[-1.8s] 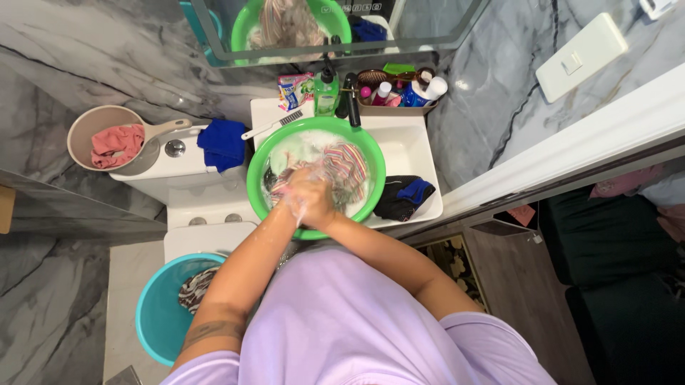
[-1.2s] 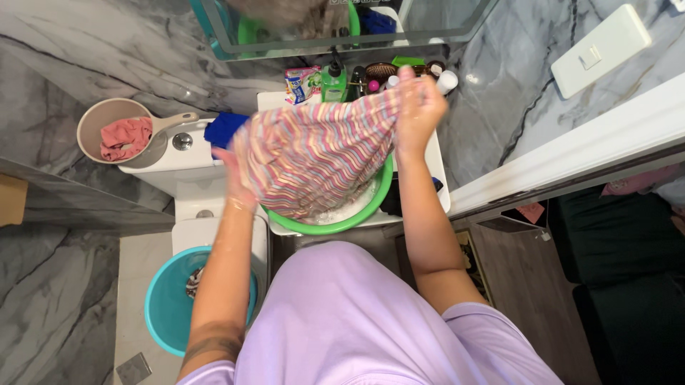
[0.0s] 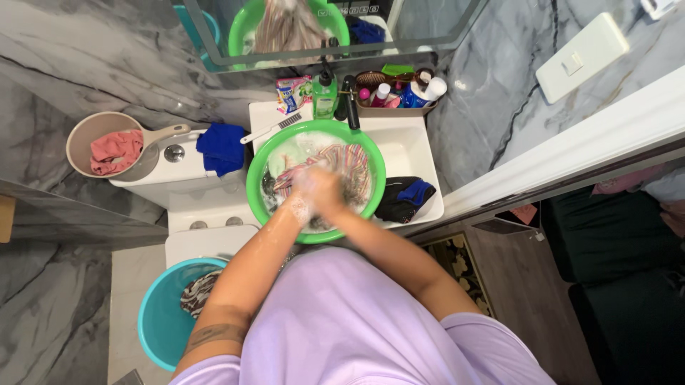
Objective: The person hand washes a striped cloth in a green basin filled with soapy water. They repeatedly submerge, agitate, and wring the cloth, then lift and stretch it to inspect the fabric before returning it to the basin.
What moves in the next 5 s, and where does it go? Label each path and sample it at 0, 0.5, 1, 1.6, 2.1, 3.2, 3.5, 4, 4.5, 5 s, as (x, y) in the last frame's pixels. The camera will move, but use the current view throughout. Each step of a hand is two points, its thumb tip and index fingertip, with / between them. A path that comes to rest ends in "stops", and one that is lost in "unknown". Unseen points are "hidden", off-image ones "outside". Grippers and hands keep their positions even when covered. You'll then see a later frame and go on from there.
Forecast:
pink multicolored striped cloth: (337, 169) (335, 170) (341, 169) (334, 182) (319, 164) (319, 180) (337, 168) (312, 182) (340, 171) (325, 166)
left hand: (318, 160)/(325, 165) (314, 161)/(320, 165) (318, 163)/(322, 167) (297, 154)/(307, 157) (291, 148)/(299, 140) (316, 156)/(318, 158) (294, 158)/(305, 166) (283, 150)/(294, 149) (314, 157)/(324, 156) (283, 128)/(303, 125)
right hand: (307, 172)/(306, 167) (299, 178)/(309, 186) (301, 176)/(306, 181) (358, 132)/(363, 149) (309, 187)/(327, 146) (321, 158)/(322, 160) (293, 203)/(296, 183) (326, 168)/(325, 155) (300, 162)/(313, 171) (371, 114)/(372, 132)

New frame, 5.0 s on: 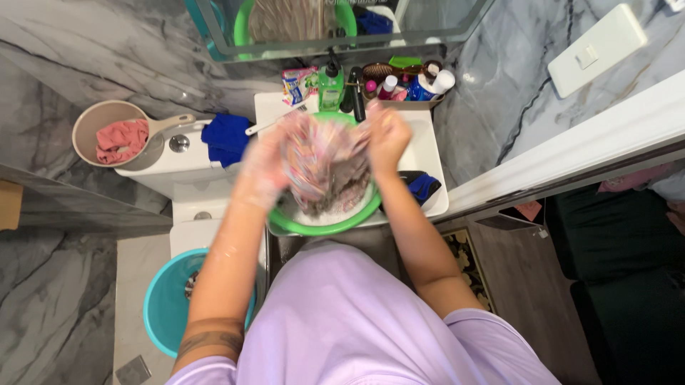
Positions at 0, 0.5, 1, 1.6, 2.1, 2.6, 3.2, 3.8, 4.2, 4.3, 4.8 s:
pink multicolored striped cloth: (326, 163) (333, 156) (341, 169) (326, 175) (324, 161) (339, 167) (332, 163) (318, 172) (303, 159) (318, 168) (329, 172)
left hand: (285, 123)/(305, 120) (295, 149)/(297, 150) (317, 154)/(326, 157) (318, 151)/(326, 156) (315, 150)/(318, 151) (299, 154)/(307, 155) (280, 157)/(297, 159) (270, 130)/(285, 123) (238, 119)/(253, 114) (292, 138)/(300, 139) (319, 134)/(340, 140)
right hand: (375, 110)/(375, 128) (312, 185)/(328, 158) (296, 170)/(299, 165) (339, 141)/(338, 146) (312, 181)/(328, 144) (297, 178)/(301, 173) (321, 161)/(322, 156) (343, 147)/(337, 139) (334, 169)/(332, 159) (320, 167)/(323, 158) (349, 119)/(360, 137)

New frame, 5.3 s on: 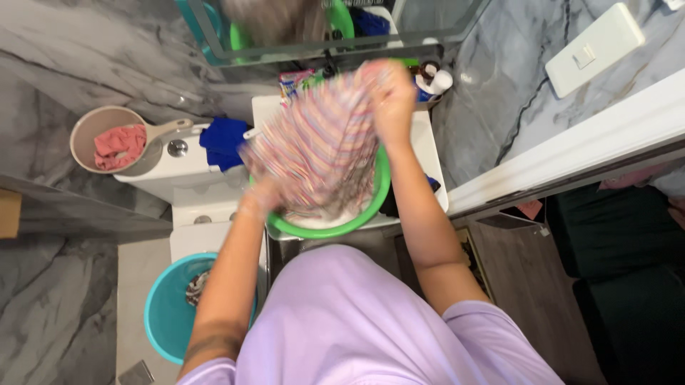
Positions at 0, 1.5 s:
pink multicolored striped cloth: (319, 144) (325, 180)
left hand: (293, 177)/(301, 147) (304, 151)/(306, 156)
right hand: (370, 79)/(372, 78) (334, 142)/(340, 149)

